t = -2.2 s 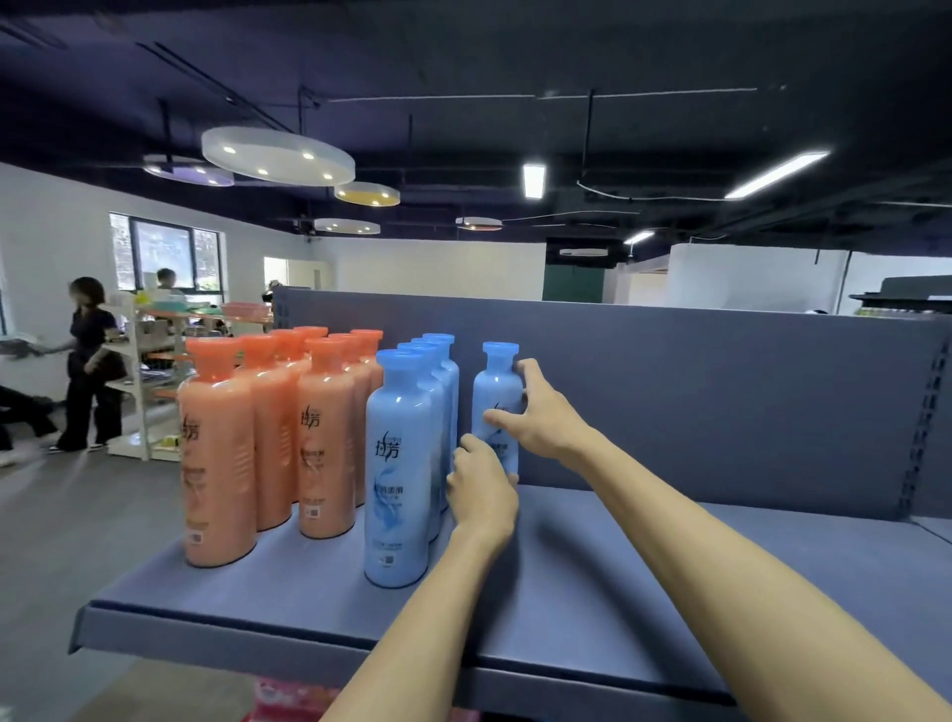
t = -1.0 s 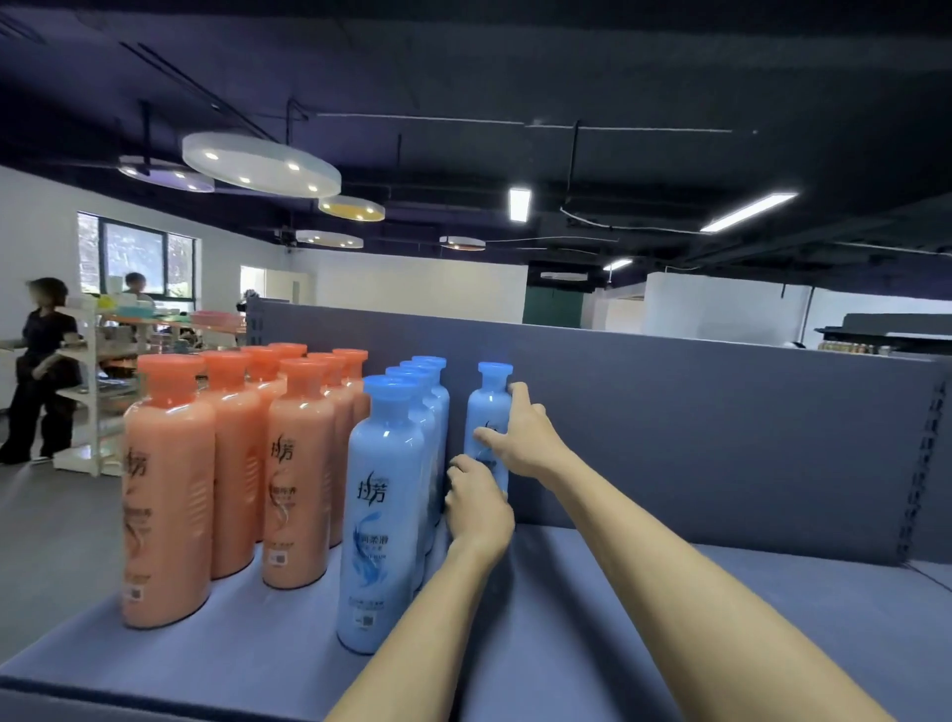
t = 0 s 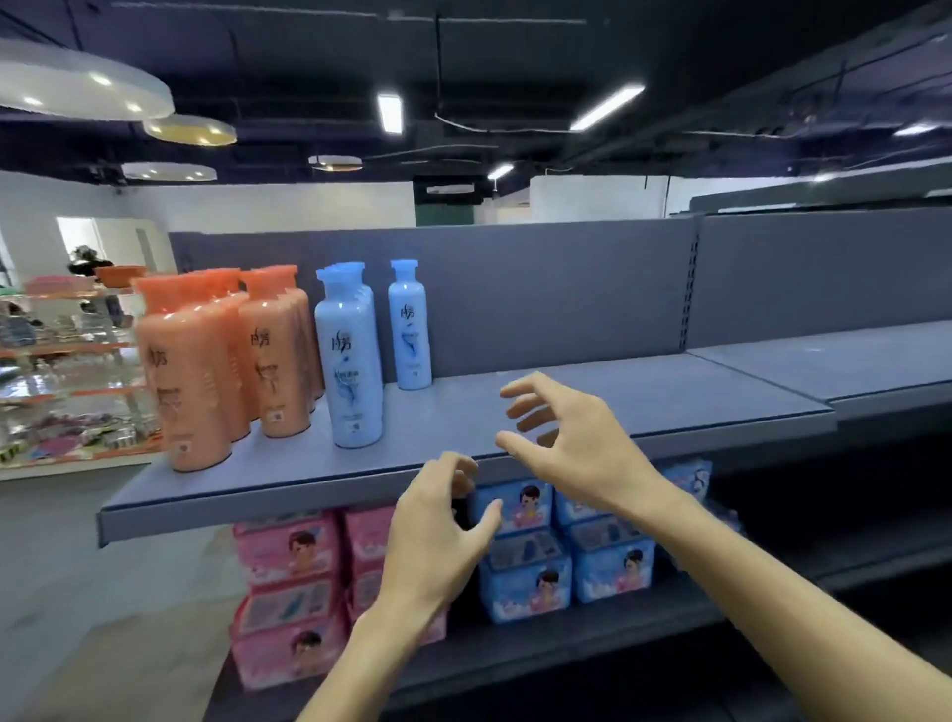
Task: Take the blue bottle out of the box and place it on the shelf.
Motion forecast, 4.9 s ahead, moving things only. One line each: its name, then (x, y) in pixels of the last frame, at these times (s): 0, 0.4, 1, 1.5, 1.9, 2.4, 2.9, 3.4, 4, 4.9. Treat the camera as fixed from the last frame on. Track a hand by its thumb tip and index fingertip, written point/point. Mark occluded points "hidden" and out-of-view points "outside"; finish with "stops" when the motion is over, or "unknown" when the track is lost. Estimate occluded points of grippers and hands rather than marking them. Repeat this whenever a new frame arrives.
light blue shampoo bottle: hidden outside outside outside outside outside outside outside (534, 447) (434, 350)
left hand: (500, 504)/(480, 479) (547, 715)/(529, 685) outside outside outside outside outside outside (562, 514)/(518, 467) (452, 387)/(423, 379)
right hand: (498, 436)/(500, 400) (557, 650)/(557, 609) outside outside outside outside outside outside (520, 443)/(545, 388) (416, 332)/(437, 297)

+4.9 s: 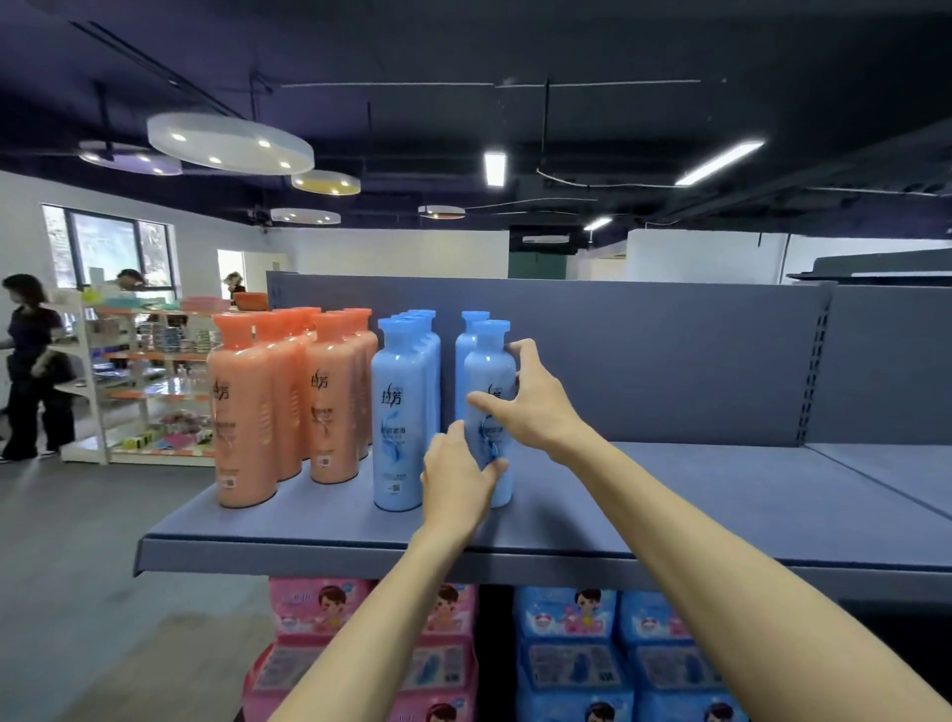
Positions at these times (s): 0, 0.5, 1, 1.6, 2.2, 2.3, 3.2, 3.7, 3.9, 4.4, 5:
light blue shampoo bottle: (489, 414) (476, 393) (473, 387) stops
left hand: (505, 458)/(475, 443) (485, 427)/(460, 419) (480, 423)/(458, 415) (493, 441)/(474, 423) (548, 694)/(530, 629) outside/(531, 675) outside outside outside outside outside
right hand: (471, 393)/(500, 356) (461, 376)/(487, 344) (460, 373)/(486, 344) (478, 396)/(499, 354) (520, 613)/(534, 549) (535, 653)/(550, 592) outside outside outside outside outside

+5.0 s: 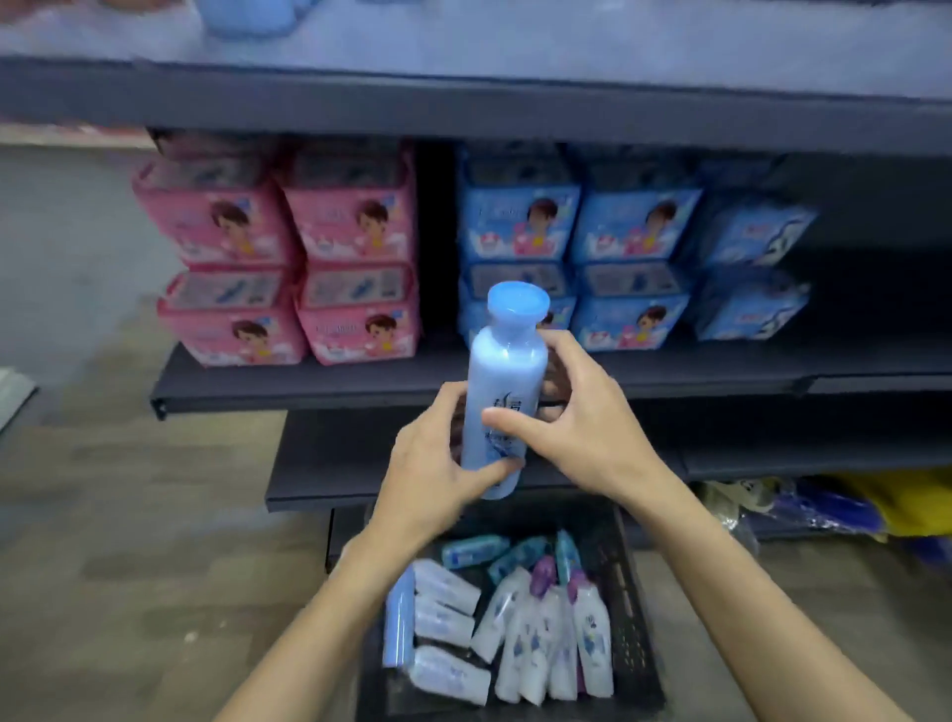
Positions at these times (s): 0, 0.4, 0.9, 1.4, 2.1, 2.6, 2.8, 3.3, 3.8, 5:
light blue shampoo bottle: (503, 390) outside outside outside outside outside stops
light blue shampoo bottle: (399, 613) (399, 613) (399, 613) (399, 613) (399, 613) (399, 613) (399, 613) (399, 613) (399, 613) (448, 599)
left hand: (522, 459)/(493, 400) outside outside outside outside outside outside (451, 431)/(435, 399) (434, 643)/(410, 634) (469, 623)/(452, 619)
right hand: (486, 416)/(512, 349) outside outside outside outside outside outside (468, 388)/(478, 342) (469, 605)/(478, 582) (465, 608)/(477, 593)

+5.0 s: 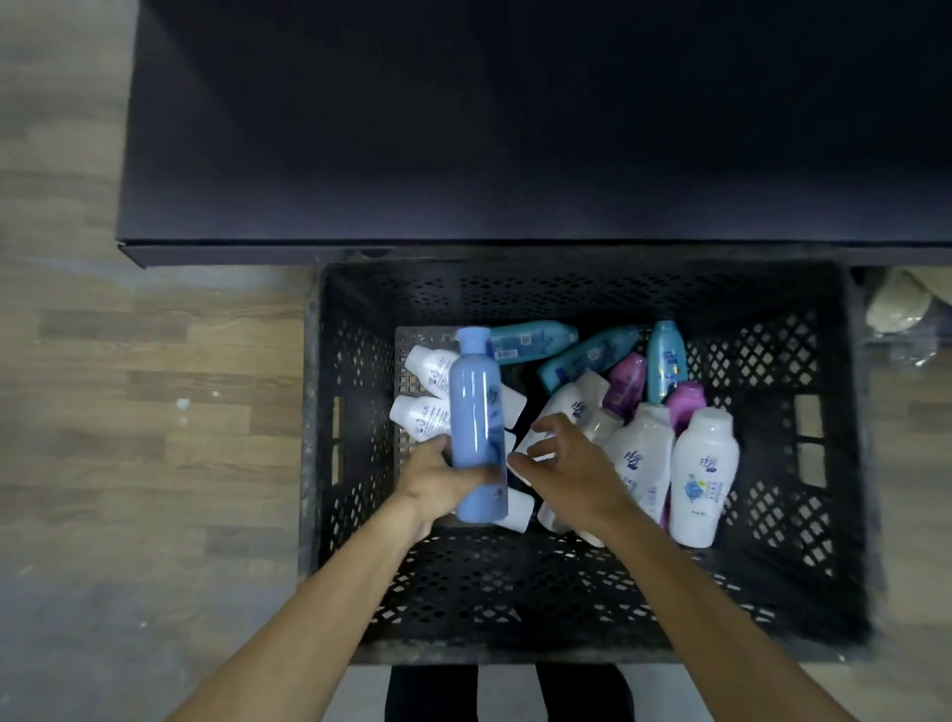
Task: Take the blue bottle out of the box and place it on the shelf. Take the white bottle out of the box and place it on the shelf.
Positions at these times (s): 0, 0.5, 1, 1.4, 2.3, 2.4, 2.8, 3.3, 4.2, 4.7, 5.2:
light blue shampoo bottle: (478, 426) (780, 270) hidden hidden hidden hidden hidden hidden hidden hidden hidden

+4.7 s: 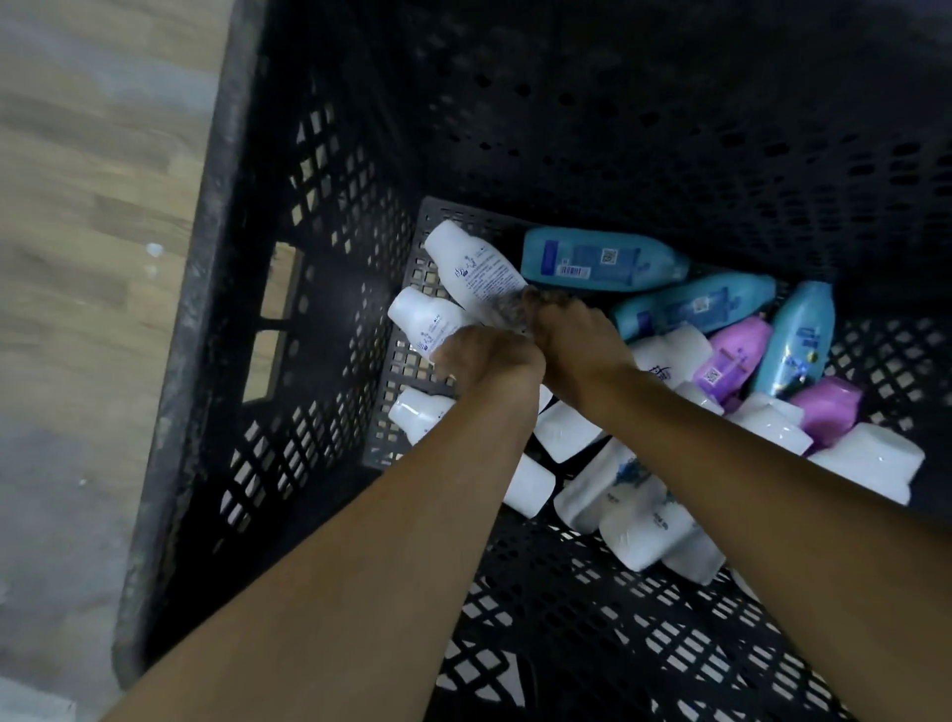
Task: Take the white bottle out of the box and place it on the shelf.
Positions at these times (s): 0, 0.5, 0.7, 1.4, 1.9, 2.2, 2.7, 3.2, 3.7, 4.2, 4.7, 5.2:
white shampoo bottle: (485, 280) (490, 282) (491, 280) (524, 290) hidden hidden hidden hidden hidden hidden hidden hidden
left hand: (505, 334)/(490, 341) (506, 314)/(458, 337) (493, 319)/(434, 333) (488, 354)/(461, 312) unknown
right hand: (535, 332)/(528, 301) (517, 356)/(537, 308) (509, 349)/(540, 317) (516, 334)/(553, 304) unknown

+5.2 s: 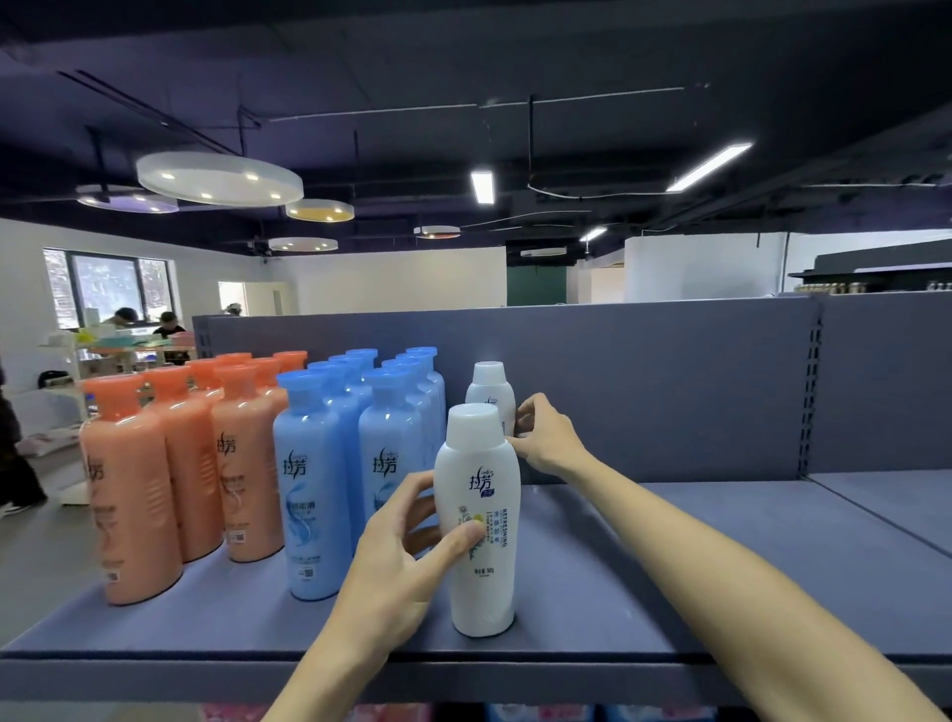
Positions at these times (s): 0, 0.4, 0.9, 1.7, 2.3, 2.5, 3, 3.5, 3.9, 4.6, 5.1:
white shampoo bottle: (478, 520) (479, 522) (493, 492) (490, 441) (489, 438) (487, 442) (487, 442) hidden hidden hidden hidden
left hand: (481, 531)/(469, 492) (485, 557)/(473, 521) (489, 535)/(485, 478) (490, 513)/(486, 457) (501, 521)/(504, 464) (498, 534)/(497, 477) outside/(476, 652) outside outside outside outside
right hand: (493, 443)/(519, 421) (505, 530)/(504, 485) (501, 517)/(516, 443) (492, 466)/(503, 443) (495, 461)/(507, 442) (500, 471)/(521, 442) (541, 717)/(547, 639) outside outside outside outside

